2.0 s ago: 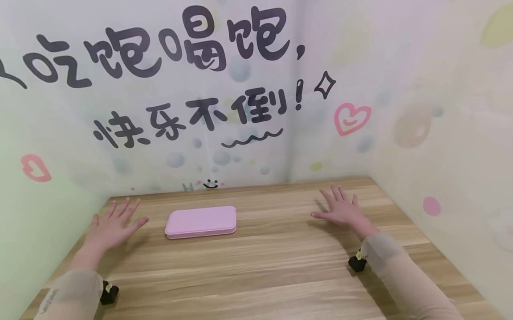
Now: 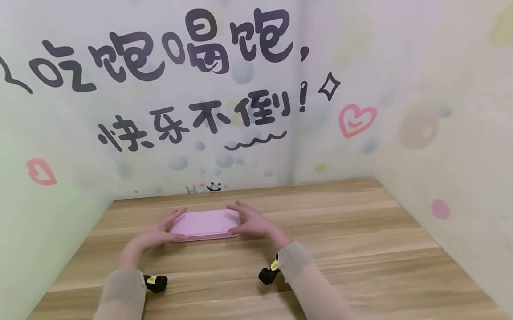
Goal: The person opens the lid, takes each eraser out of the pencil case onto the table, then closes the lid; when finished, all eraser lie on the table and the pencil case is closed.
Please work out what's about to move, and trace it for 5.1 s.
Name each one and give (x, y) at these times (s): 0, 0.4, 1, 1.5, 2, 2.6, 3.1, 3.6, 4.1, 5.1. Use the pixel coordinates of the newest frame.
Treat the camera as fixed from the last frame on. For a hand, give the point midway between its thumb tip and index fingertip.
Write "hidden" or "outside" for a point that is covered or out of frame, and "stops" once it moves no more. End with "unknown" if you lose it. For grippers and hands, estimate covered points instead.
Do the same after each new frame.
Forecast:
right hand: (226, 220) (222, 226) (223, 226) (220, 228) (210, 231) (208, 232) (207, 232) (208, 232) (208, 229) (225, 223)

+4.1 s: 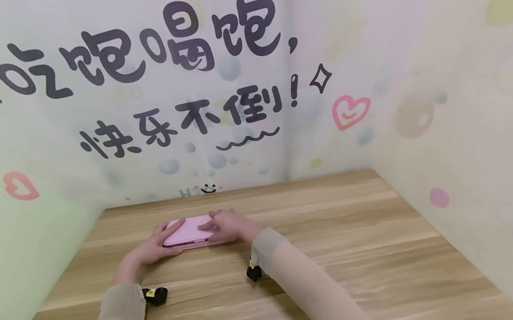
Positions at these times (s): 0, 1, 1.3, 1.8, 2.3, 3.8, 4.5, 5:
left hand: (184, 233) (183, 235) (183, 235) (178, 230) (170, 227) (174, 227) stops
right hand: (203, 234) (220, 226) (223, 227) (225, 222) (227, 208) (232, 206) (233, 207) (235, 202)

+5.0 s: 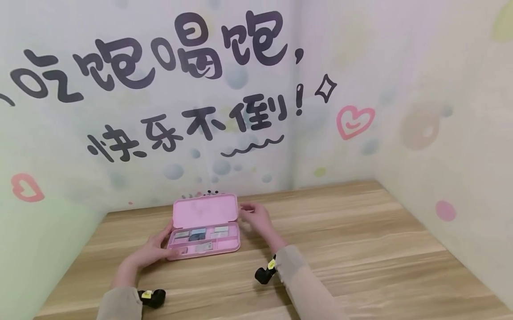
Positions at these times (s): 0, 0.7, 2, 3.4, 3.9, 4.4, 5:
small greenish-white eraser: (221, 228) (221, 228) (221, 229) (234, 209) (251, 211) (259, 216) (260, 222)
right hand: (238, 208) (224, 221) (221, 230) (233, 211) (249, 211) (257, 217) (258, 223)

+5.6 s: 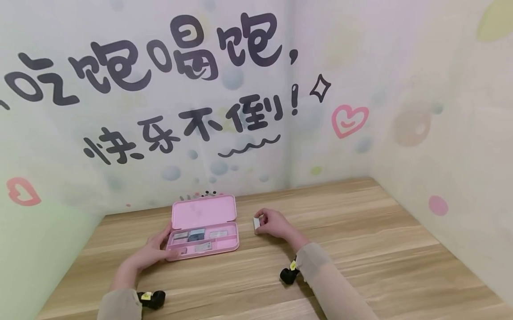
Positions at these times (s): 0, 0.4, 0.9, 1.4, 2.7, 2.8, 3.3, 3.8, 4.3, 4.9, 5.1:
pale lilac sleeved eraser: (218, 234) (218, 234) (218, 234) (218, 234) (218, 234) (218, 234) (218, 229) (228, 215) (249, 207) (266, 213) (268, 213)
right hand: (254, 224) (254, 225) (254, 219) (228, 222) (218, 231) (219, 231) (220, 229) (228, 216) (248, 208) (266, 215) (267, 215)

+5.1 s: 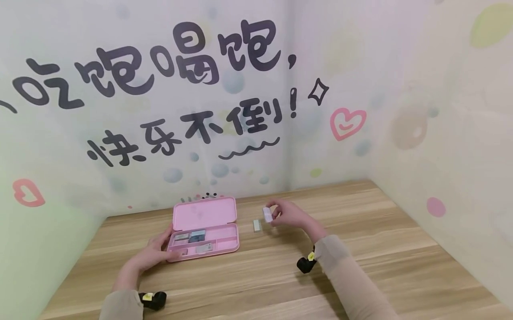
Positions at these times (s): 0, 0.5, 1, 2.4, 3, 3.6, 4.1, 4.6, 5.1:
right hand: (267, 216) (267, 220) (267, 222) (266, 223) (258, 217) (221, 230) (207, 237) (205, 245) (203, 247)

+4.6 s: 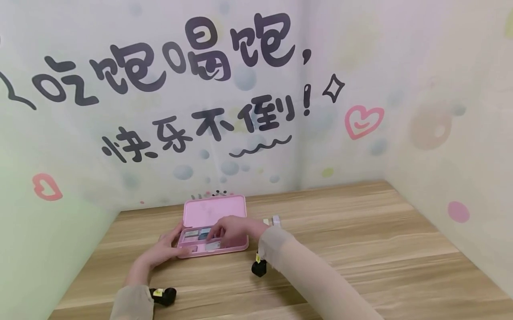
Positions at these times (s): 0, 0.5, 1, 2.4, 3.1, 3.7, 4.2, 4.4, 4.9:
gray-white patterned eraser: (213, 246) (212, 246) (212, 246) (224, 230) (257, 217) (279, 215) (290, 219) stops
right hand: (214, 243) (212, 245) (213, 246) (226, 230) (256, 218) (279, 216) (289, 220) stops

